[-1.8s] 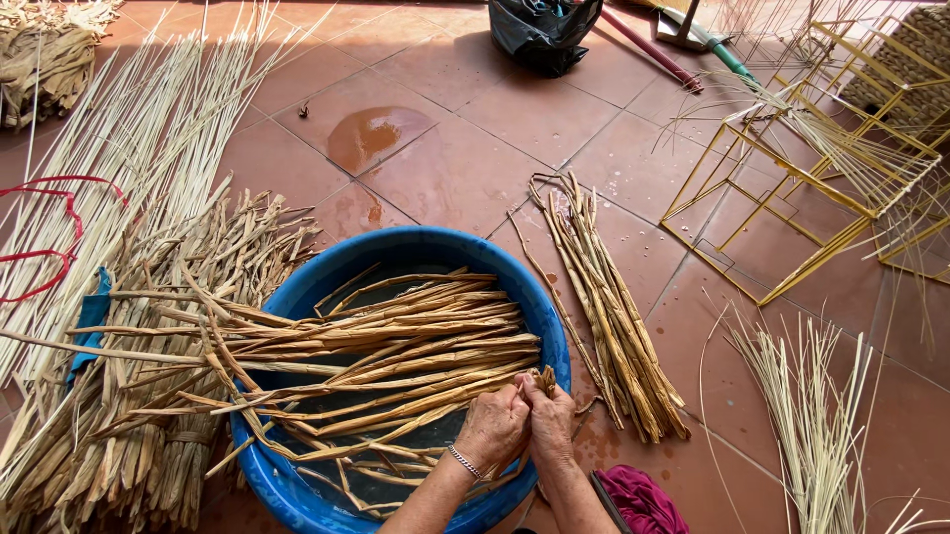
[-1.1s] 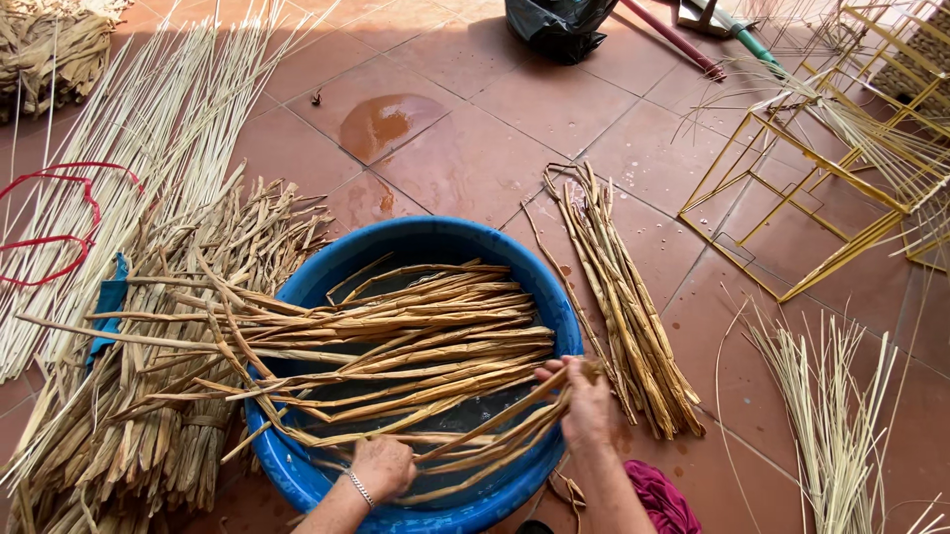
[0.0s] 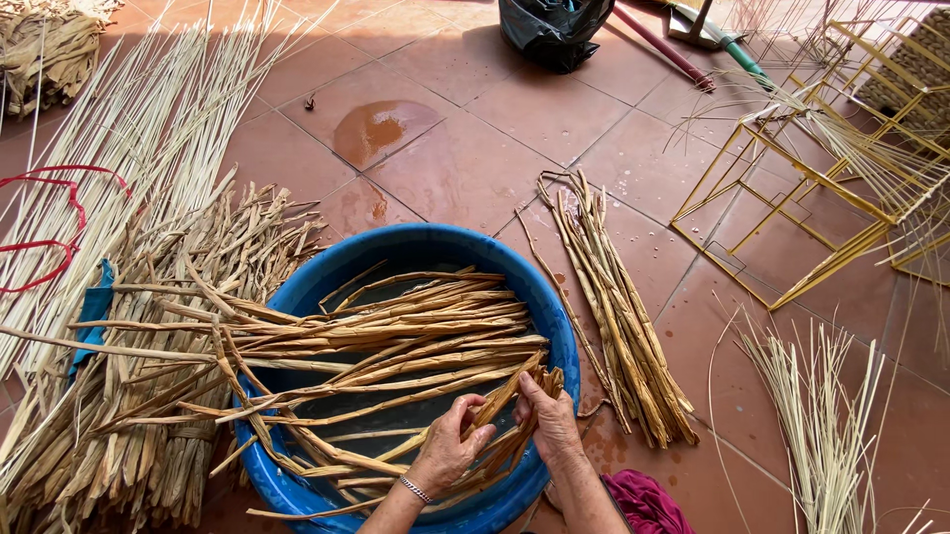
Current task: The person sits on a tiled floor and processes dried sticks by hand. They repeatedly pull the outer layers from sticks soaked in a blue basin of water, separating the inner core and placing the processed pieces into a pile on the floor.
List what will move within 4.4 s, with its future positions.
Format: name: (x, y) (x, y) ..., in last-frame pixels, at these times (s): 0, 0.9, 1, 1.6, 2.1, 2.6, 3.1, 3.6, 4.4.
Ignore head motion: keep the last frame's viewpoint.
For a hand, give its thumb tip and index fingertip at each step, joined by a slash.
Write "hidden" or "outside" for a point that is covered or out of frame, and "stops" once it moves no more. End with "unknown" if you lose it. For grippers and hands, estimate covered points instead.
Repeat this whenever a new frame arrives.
bunch of soaked tan stalks: (475, 467) (450, 469) (471, 442) (502, 441) (499, 434) (503, 479) (499, 500) (498, 488) (496, 455)
left hand: (491, 429)/(482, 407) (514, 405)/(510, 412) (513, 417)/(510, 427) (481, 455)/(472, 465) (394, 467)/(392, 477) (438, 412)/(438, 409) (481, 414)/(469, 406) (523, 398)/(520, 410) (467, 464)/(461, 474)
right hand: (526, 376)/(523, 383) (540, 369)/(527, 374) (567, 362)/(555, 367) (640, 355)/(625, 355) (654, 363)/(640, 366) (605, 377)/(588, 380) (545, 391)/(536, 389) (532, 388)/(516, 387) (588, 374)/(578, 378)

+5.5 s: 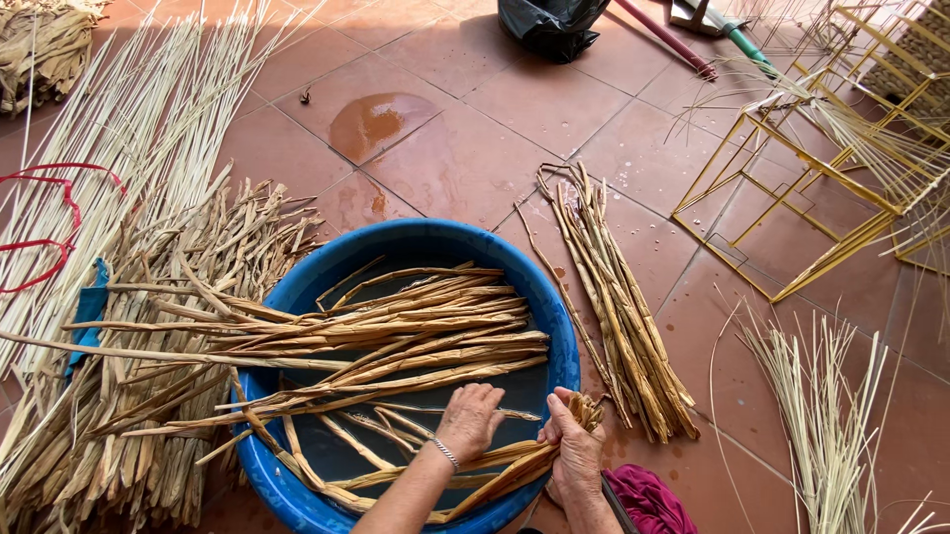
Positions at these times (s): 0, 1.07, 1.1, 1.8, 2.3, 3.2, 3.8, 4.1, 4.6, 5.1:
bunch of soaked tan stalks: (490, 479) (484, 452) (483, 452) (479, 488) (475, 487) (469, 455) (469, 468) (466, 465) (455, 474) (431, 481)
left hand: (502, 413)/(500, 392) (448, 449)/(446, 457) (439, 450)/(437, 458) (466, 435)/(471, 425) (482, 432)/(475, 432) (515, 430)/(506, 434) (436, 422)/(443, 402) (492, 413)/(483, 397) (477, 416)/(484, 428) (505, 406)/(505, 411)
right hand: (556, 401)/(556, 393) (597, 382)/(586, 384) (598, 382)/(588, 384) (537, 396)/(535, 387) (530, 394)/(525, 387) (583, 388)/(573, 388) (573, 381)/(561, 388) (530, 386)/(538, 388) (526, 380)/(520, 369) (515, 391)/(501, 387)

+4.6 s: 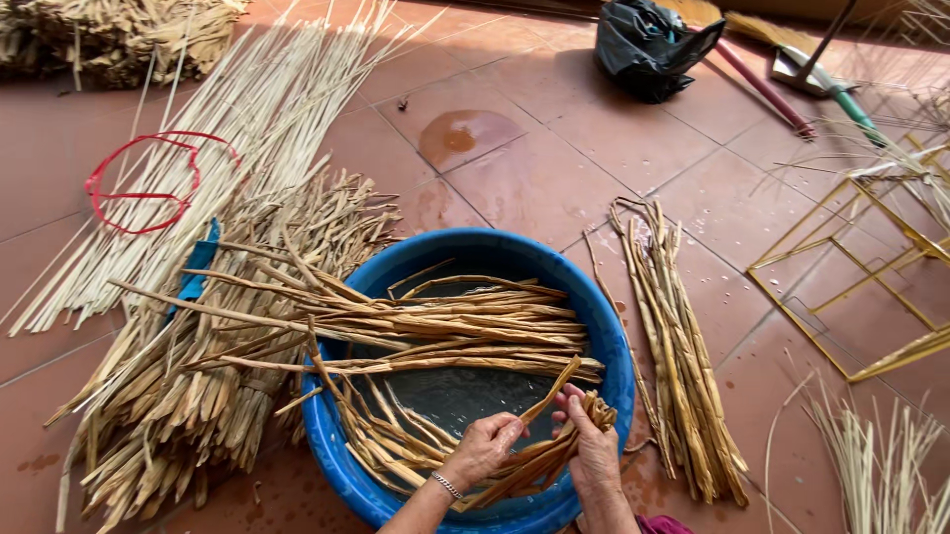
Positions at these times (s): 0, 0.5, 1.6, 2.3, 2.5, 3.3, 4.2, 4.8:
bunch of soaked tan stalks: (490, 478) (469, 477) (496, 430) (493, 398) (528, 358) (521, 344) (731, 225) (674, 333)
left hand: (520, 426)/(525, 439) (553, 420)/(551, 426) (464, 492)/(486, 402) (446, 425)/(447, 414) (438, 403)/(443, 388) (428, 387)/(429, 375) (582, 313)/(601, 279) (468, 413)/(471, 400)
right hand: (575, 400)/(569, 389) (563, 408)/(548, 402) (620, 388)/(617, 393) (632, 331)/(618, 336) (684, 265)/(673, 273) (680, 238)/(666, 255) (882, 368)/(868, 364) (726, 438)/(722, 443)

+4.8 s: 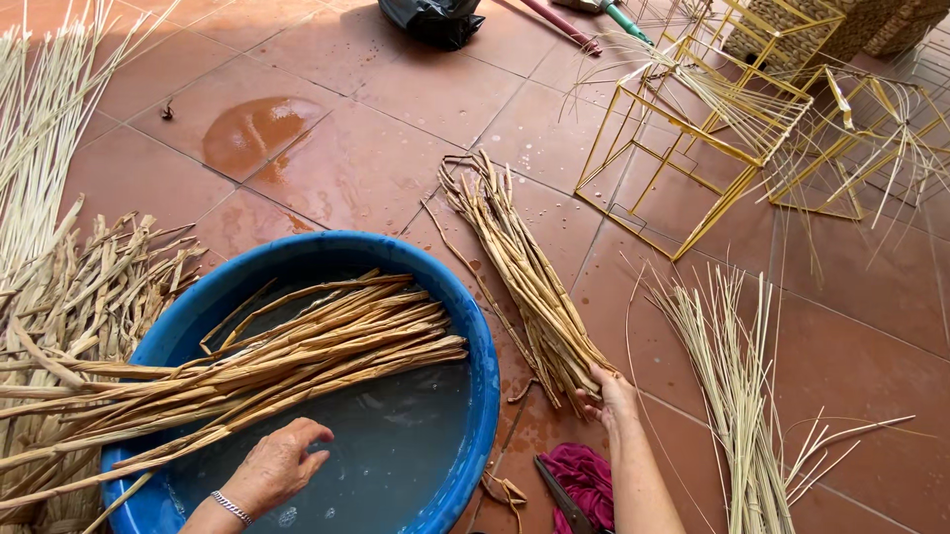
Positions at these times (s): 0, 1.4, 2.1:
single long tan stalk: hidden (252, 507) (186, 481)
left hand: (327, 456)/(329, 439) (313, 477)/(313, 475) (303, 464)/(306, 437)
right hand: (594, 364)/(593, 368) (427, 389)/(453, 372) (364, 456)/(358, 444)

